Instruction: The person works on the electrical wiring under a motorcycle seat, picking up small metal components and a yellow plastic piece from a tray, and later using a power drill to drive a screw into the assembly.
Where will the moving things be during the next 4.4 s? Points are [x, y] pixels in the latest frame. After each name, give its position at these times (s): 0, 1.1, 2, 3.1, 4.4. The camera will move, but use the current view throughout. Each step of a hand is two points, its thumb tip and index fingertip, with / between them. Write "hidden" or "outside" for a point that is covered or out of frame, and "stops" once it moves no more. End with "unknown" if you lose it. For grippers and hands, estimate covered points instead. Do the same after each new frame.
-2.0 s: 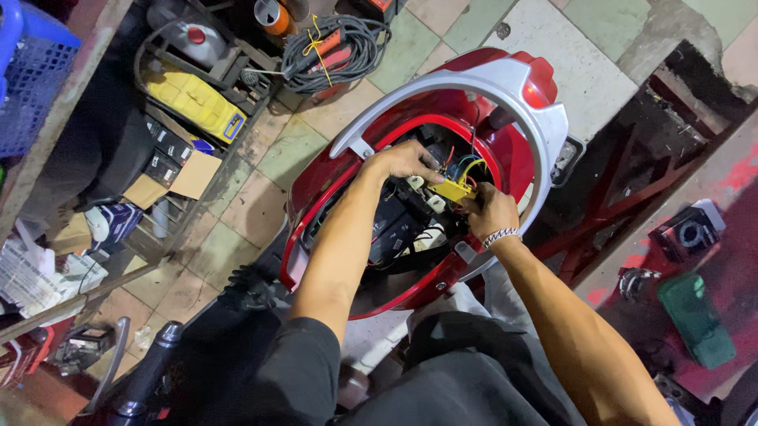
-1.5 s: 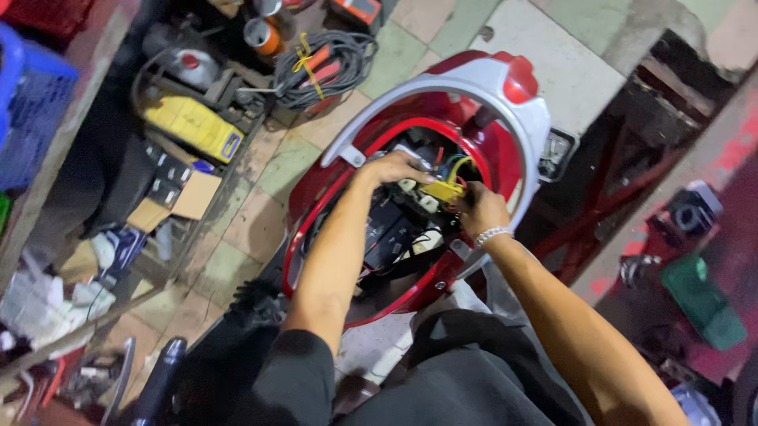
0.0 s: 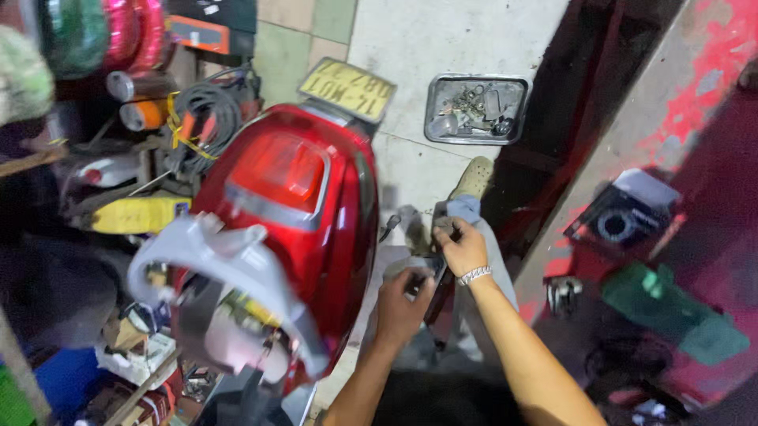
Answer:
small silver-grey cover: hidden [456, 142] [494, 137] [411, 114] [411, 114]
small metal fasteners: [442, 233] [461, 167] [479, 169] [453, 171] [453, 168]
left hand: [430, 283]/[429, 276] [447, 140]/[441, 140] [493, 139]/[488, 142] [464, 127]/[457, 110] [451, 127]/[454, 118]
right hand: [440, 231]/[442, 226] [464, 168]/[464, 165] [485, 164]/[484, 161] [459, 168]/[457, 166] [458, 166]/[454, 164]

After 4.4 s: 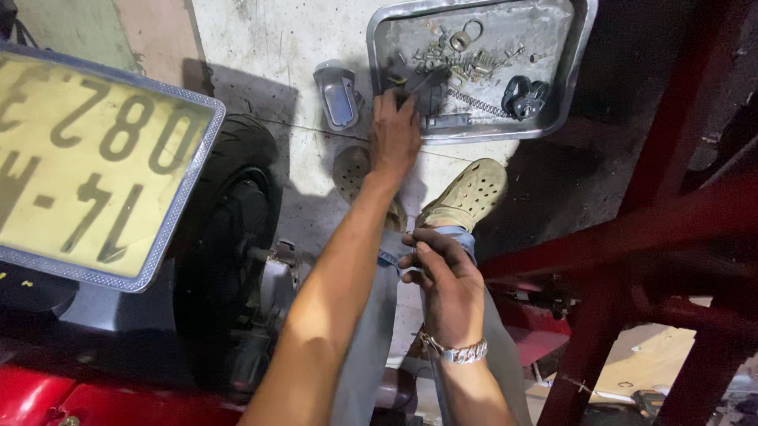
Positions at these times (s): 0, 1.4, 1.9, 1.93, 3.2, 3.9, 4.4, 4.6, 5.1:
steel tray of small parts: [480, 69] [480, 69] [480, 69] [480, 69] [475, 58] [458, 78] stops
small black plastic part: hidden [432, 134] [442, 122] [442, 122] [465, 116] [429, 167] [337, 369] outside hidden
small metal fasteners: [415, 252] [435, 253] [431, 251] [431, 251] [428, 251] [439, 257] outside hidden hidden
left hand: [416, 116]/[420, 97] [448, 142]/[436, 119] [460, 119]/[443, 113] [461, 119]/[443, 113] [476, 125]/[466, 105] [445, 166]/[441, 157] [347, 374]/[364, 341] outside unknown
right hand: [425, 250]/[416, 237] [450, 246]/[442, 234] [447, 244]/[438, 232] [447, 245]/[438, 232] [445, 242]/[434, 230] [447, 255]/[440, 246] outside unknown

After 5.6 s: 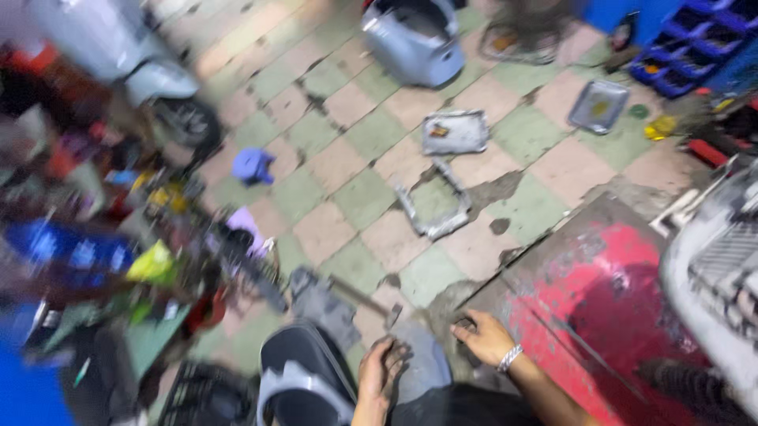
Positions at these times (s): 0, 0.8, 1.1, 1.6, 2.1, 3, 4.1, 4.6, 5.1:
small black plastic part: [392, 356] [433, 174] [505, 143] [522, 182] [497, 285] outside outside outside outside
left hand: [386, 344]/[393, 340] [444, 162]/[451, 165] [520, 135]/[524, 143] [543, 188]/[543, 197] [512, 299]/[509, 305] outside outside outside outside
right hand: [454, 330]/[459, 321] [505, 190]/[506, 192] [566, 145]/[566, 152] [524, 230]/[525, 234] [475, 337]/[474, 348] outside outside unknown

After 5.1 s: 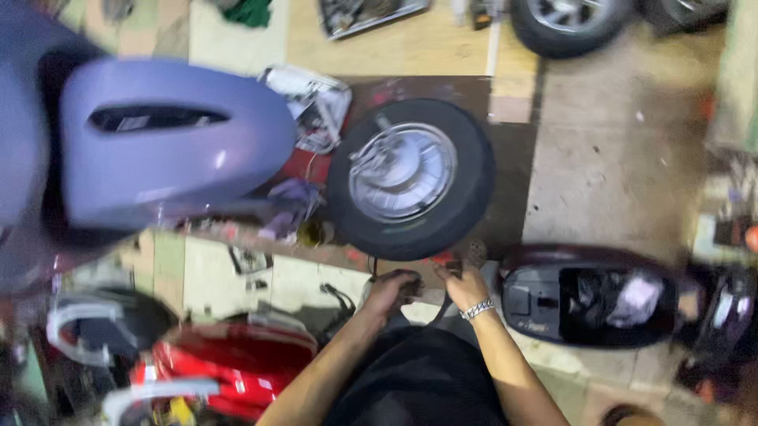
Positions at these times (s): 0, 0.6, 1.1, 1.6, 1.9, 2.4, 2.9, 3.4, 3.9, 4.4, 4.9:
grey and red cordless drill: hidden hidden hidden hidden hidden hidden [146, 90] [146, 90] [146, 90] [155, 78] [56, 4]
small black plastic part: [409, 288] [353, 308] [392, 294] hidden hidden hidden [510, 52] outside hidden hidden hidden
left hand: [413, 275]/[420, 274] [344, 297]/[351, 295] [385, 281]/[391, 279] [443, 243]/[453, 244] [447, 242]/[460, 242] [443, 230]/[452, 233] [500, 43]/[501, 41] outside [262, 0]/outside [168, 67]/[142, 87] outside/[62, 14]
right hand: [441, 265]/[457, 254] [372, 309]/[373, 294] [414, 272]/[419, 259] [481, 172]/[494, 149] [479, 164]/[494, 137] [485, 150]/[490, 132] [534, 25]/[527, 29] outside outside outside outside

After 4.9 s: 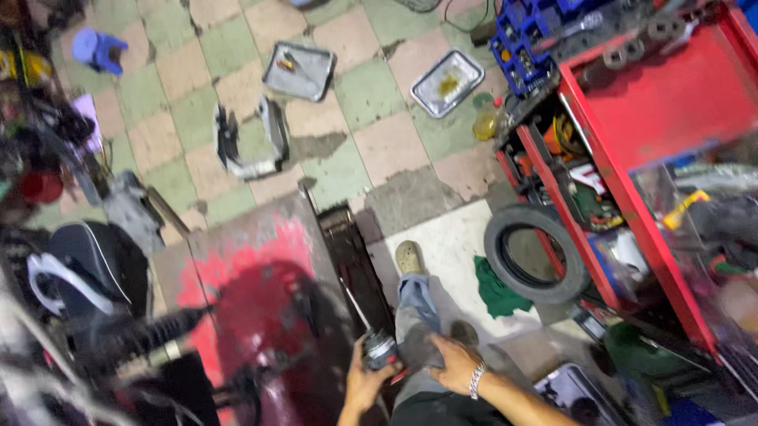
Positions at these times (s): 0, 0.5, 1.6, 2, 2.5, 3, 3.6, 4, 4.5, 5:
grey and red cordless drill: [380, 351] [400, 126] [464, 77] [472, 70] [475, 67] [474, 66] [473, 87] [473, 84] [473, 70] [474, 65]
left hand: [399, 364]/[374, 331] [381, 111]/[384, 126] [463, 42]/[468, 40] [466, 44]/[470, 43] [467, 49]/[473, 47] [466, 46]/[473, 45] [465, 45]/[468, 46] [466, 46]/[467, 46] [499, 20]/[507, 15] [551, 21]/[553, 18]
right hand: [430, 371]/[430, 336] [413, 140]/[406, 115] [452, 78]/[465, 79] [455, 68]/[466, 71] [458, 63]/[466, 68] [458, 62]/[466, 66] [451, 85]/[462, 87] [453, 82]/[461, 86] [455, 71]/[469, 71] [457, 64]/[468, 68]

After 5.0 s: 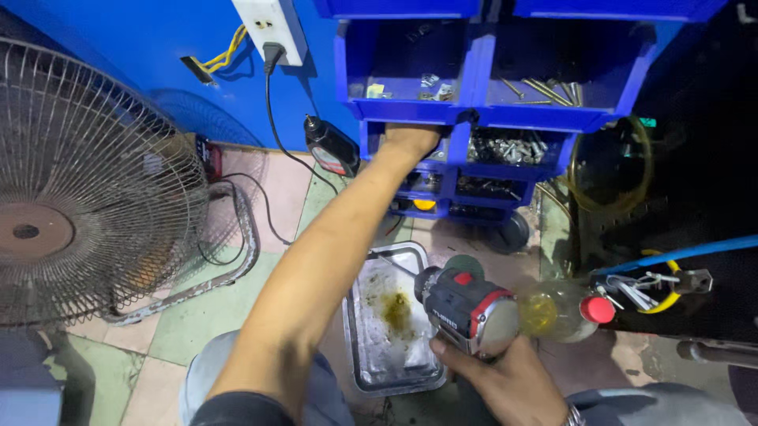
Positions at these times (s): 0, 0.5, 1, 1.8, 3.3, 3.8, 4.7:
grey and red cordless drill: [469, 310] [469, 313] [478, 308] [514, 294] [512, 303] [517, 304] [518, 337]
silver screw: hidden [406, 173] [380, 196] [364, 195] [346, 200] [353, 200] [360, 198]
left hand: [448, 112]/[440, 108] [399, 173]/[405, 164] [377, 193]/[379, 190] [347, 176]/[361, 189] [337, 184]/[350, 196] [343, 184]/[357, 195] [348, 184]/[372, 190]
right hand: [437, 346]/[449, 312] [442, 351]/[445, 311] [441, 355]/[446, 320] [465, 327]/[466, 304] [459, 340]/[459, 304] [463, 341]/[465, 305] [454, 418]/[445, 362]

